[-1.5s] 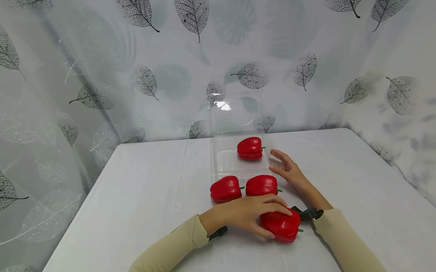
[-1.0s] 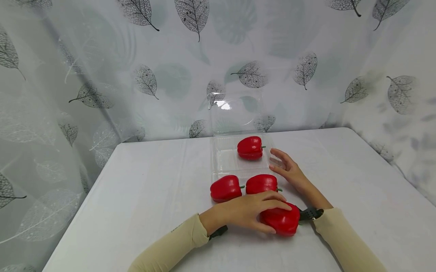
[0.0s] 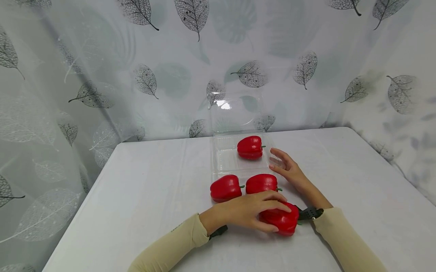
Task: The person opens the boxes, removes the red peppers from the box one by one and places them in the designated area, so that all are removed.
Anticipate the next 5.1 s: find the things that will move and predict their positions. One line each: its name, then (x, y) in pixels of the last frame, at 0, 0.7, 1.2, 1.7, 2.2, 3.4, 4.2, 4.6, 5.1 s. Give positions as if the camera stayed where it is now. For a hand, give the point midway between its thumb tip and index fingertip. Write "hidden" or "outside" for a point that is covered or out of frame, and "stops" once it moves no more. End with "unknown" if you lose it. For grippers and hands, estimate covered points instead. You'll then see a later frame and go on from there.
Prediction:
left hand: (283, 222) (282, 222) (283, 220) (283, 217) (284, 217) (276, 195) (269, 174) (266, 165) (266, 159)

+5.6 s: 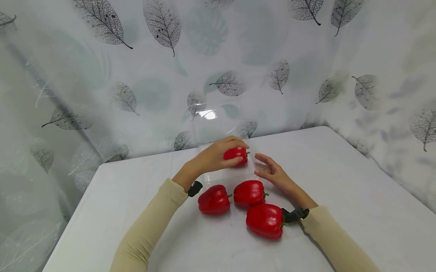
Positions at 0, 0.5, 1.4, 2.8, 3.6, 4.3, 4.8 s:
left hand: (247, 156) (246, 150) (246, 142) (242, 150) (241, 153) (242, 150) (242, 148)

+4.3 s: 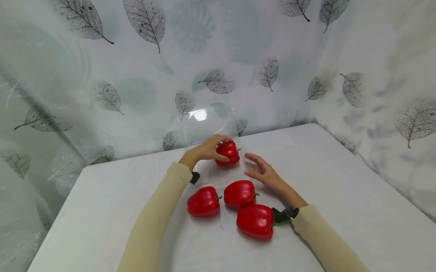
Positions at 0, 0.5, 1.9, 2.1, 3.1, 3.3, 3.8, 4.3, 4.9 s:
red bell pepper: (227, 153) (227, 151) (223, 149) (222, 149) (220, 155) (220, 156) (220, 160) (220, 167) (220, 175)
left hand: (232, 150) (232, 147) (229, 146) (228, 146) (226, 151) (227, 152) (227, 158) (227, 164) (229, 173)

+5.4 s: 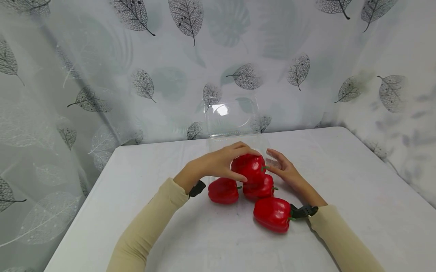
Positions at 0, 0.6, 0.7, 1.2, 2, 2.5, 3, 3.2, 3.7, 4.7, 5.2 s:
red bell pepper: (248, 168) (251, 178) (252, 180) (250, 187) (245, 201) (243, 210) (241, 212) (240, 213) (236, 217) (235, 223) (235, 223)
left hand: (254, 169) (257, 178) (257, 180) (257, 188) (252, 202) (249, 212) (246, 215) (245, 216) (240, 220) (239, 225) (238, 224)

